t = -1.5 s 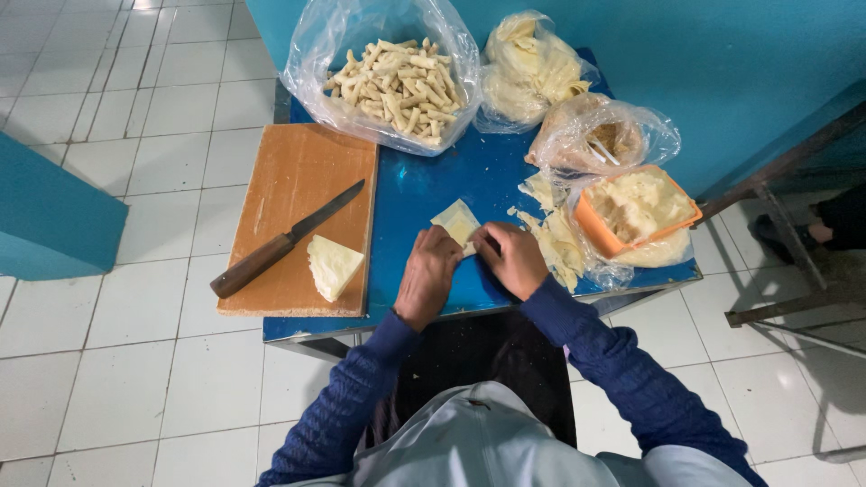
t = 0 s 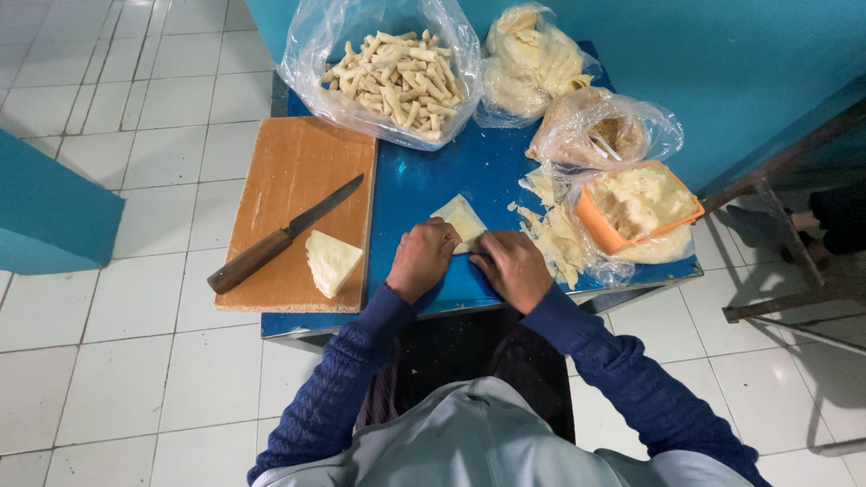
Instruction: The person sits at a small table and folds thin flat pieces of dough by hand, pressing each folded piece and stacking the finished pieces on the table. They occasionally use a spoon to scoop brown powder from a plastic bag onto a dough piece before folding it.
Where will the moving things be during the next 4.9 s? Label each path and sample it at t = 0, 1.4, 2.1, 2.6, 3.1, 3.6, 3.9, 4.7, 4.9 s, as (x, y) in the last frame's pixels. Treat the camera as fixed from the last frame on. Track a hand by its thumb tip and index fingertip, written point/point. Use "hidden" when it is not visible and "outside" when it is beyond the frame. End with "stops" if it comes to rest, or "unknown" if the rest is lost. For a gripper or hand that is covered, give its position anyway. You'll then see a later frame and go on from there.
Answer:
left hand: (455, 238)/(453, 240) (458, 243)/(458, 244) (455, 243)/(458, 237) (460, 245)/(455, 245) (457, 243)/(454, 241) (449, 255)/(449, 237) (446, 261)/(454, 245) (456, 265)/(462, 250) (446, 256)/(448, 248)
right hand: (473, 259)/(483, 248) (478, 258)/(475, 239) (470, 254)/(470, 246) (469, 254)/(469, 244) (483, 249)/(470, 234) (485, 224)/(456, 197) (460, 227)/(446, 192) (541, 263)/(540, 243) (547, 242)/(541, 237)

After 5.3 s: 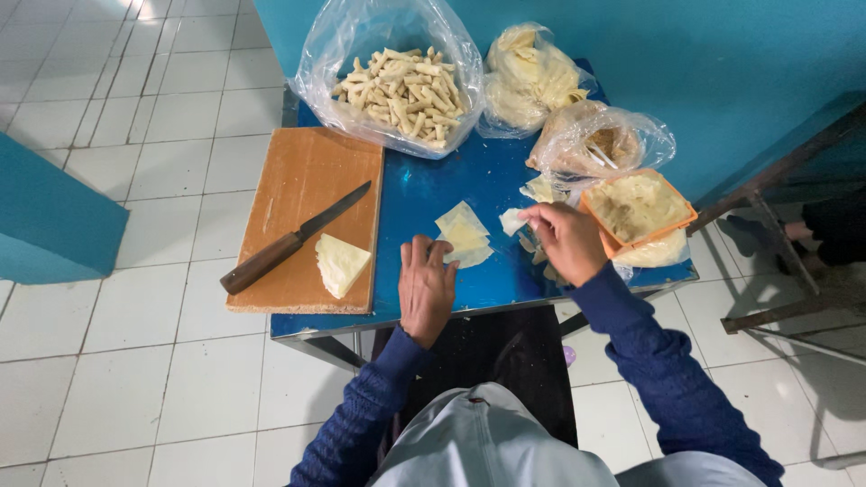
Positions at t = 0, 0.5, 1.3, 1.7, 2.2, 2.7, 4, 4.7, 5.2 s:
white plastic spoon: (605, 157) (605, 157) (605, 157) (609, 150) (614, 143) (615, 147) (627, 135) (497, 231) (491, 237)
left hand: (455, 264)/(447, 249) (445, 261)/(432, 251) (447, 256)/(437, 248) (445, 257)/(436, 246) (441, 259)/(424, 249) (437, 258)/(429, 255) (436, 260)/(429, 251) (443, 252)/(432, 240) (450, 251)/(437, 240)
right hand: (533, 226)/(523, 221) (523, 220)/(520, 217) (469, 254)/(477, 233) (603, 157)/(601, 159) (640, 143)/(641, 147) (633, 141)/(629, 141) (650, 124)/(653, 123) (524, 225)/(522, 220) (511, 235)/(510, 231)

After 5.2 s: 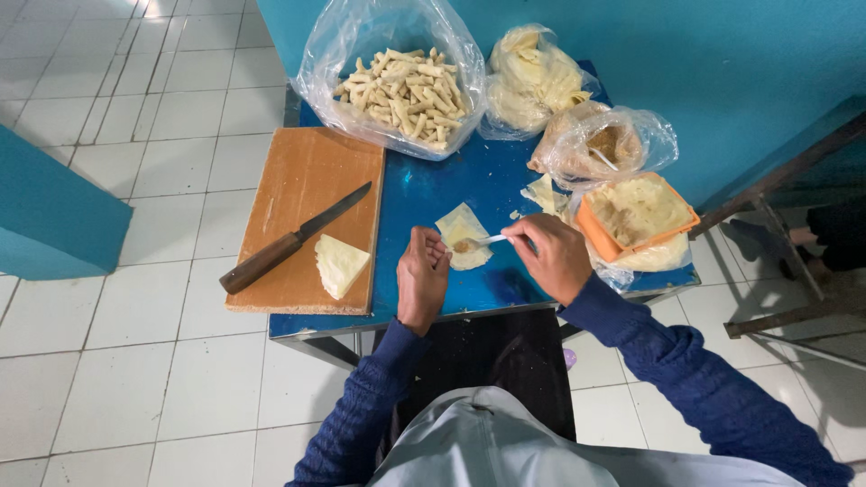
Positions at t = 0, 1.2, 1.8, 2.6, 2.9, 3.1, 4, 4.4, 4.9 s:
white plastic spoon: (491, 239) (496, 254) (620, 145) (612, 151) stops
left hand: (450, 253)/(438, 241) (449, 253)/(437, 239) (450, 253)/(441, 237) (455, 273)/(447, 248) (456, 273)/(447, 246) (455, 273)/(448, 246) (461, 277)/(452, 247) (450, 245)/(452, 241) (459, 264)/(457, 265)
right hand: (511, 237)/(511, 233) (521, 253)/(514, 250) (632, 137)/(632, 136) (493, 258)/(498, 246) (495, 254)/(499, 250) (493, 253)/(499, 251) (479, 257)/(480, 250) (474, 245)/(471, 239) (472, 269)/(470, 257)

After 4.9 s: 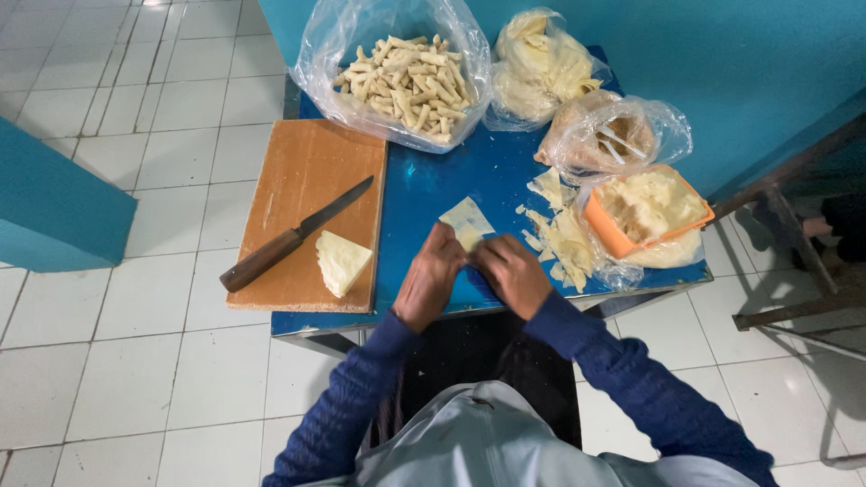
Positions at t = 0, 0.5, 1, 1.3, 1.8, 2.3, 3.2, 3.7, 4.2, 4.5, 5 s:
thin dough wrapper: (468, 248) (469, 266) (468, 267) (471, 264) (461, 266) (470, 270) (470, 189) hidden hidden hidden hidden
thin dough strip: hidden hidden hidden hidden hidden hidden hidden (545, 234) (485, 277) (471, 279) (474, 277)
left hand: (463, 259)/(462, 259) (465, 278)/(461, 274) (461, 275)/(456, 269) (460, 271)/(462, 264) (451, 302)/(464, 274) (456, 305)/(468, 279) (476, 312)/(486, 283) (457, 294)/(458, 276) (490, 291)/(484, 262) (460, 278)/(456, 274) (461, 276)/(452, 268)
right hand: (477, 264)/(474, 251) (478, 277)/(475, 273) (478, 276)/(479, 270) (494, 288)/(477, 265) (492, 268)/(468, 243) (496, 276)/(470, 258) (480, 182)/(474, 170) (549, 236)/(548, 230) (511, 273)/(501, 273) (483, 272)/(487, 267) (496, 268)/(493, 267)

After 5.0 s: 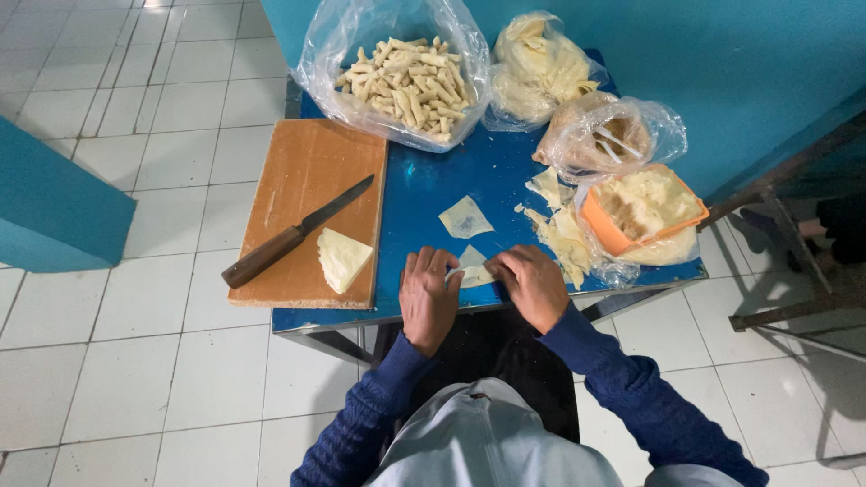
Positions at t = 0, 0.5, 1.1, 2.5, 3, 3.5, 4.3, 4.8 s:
white plastic spoon: (618, 143) (618, 143) (620, 137) (508, 269) (500, 272) (628, 162) (610, 150) (610, 150)
left hand: (460, 275)/(452, 267) (448, 275)/(440, 262) (451, 279)/(434, 270) (452, 280)/(445, 277) (457, 277)/(448, 265) (465, 286)/(452, 265) stops
right hand: (495, 267)/(492, 266) (644, 134)/(633, 142) (629, 128)/(627, 134) (536, 269)/(525, 264) (542, 281)/(518, 264) (664, 185)/(656, 179) (506, 273)/(507, 268) (497, 283)/(486, 261)

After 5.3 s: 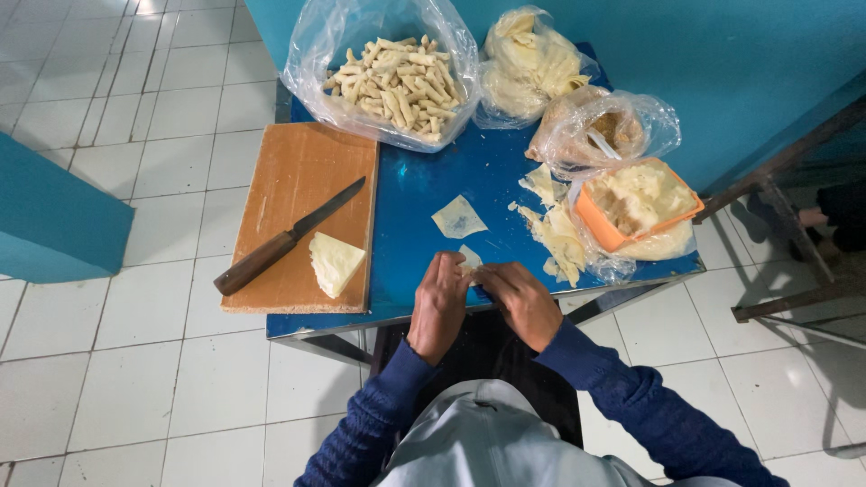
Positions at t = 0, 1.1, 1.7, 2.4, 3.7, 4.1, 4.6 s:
left hand: (469, 275)/(462, 261) (448, 275)/(443, 272) (469, 295)/(456, 267) (465, 275)/(459, 276) (467, 272)/(457, 271) (465, 273)/(461, 264) (458, 268)/(458, 256)
right hand: (494, 291)/(478, 270) (491, 290)/(460, 275) (491, 279)/(477, 261) (482, 281)/(466, 264) (470, 276)/(474, 264) (472, 269)/(471, 261) (479, 264)/(471, 250)

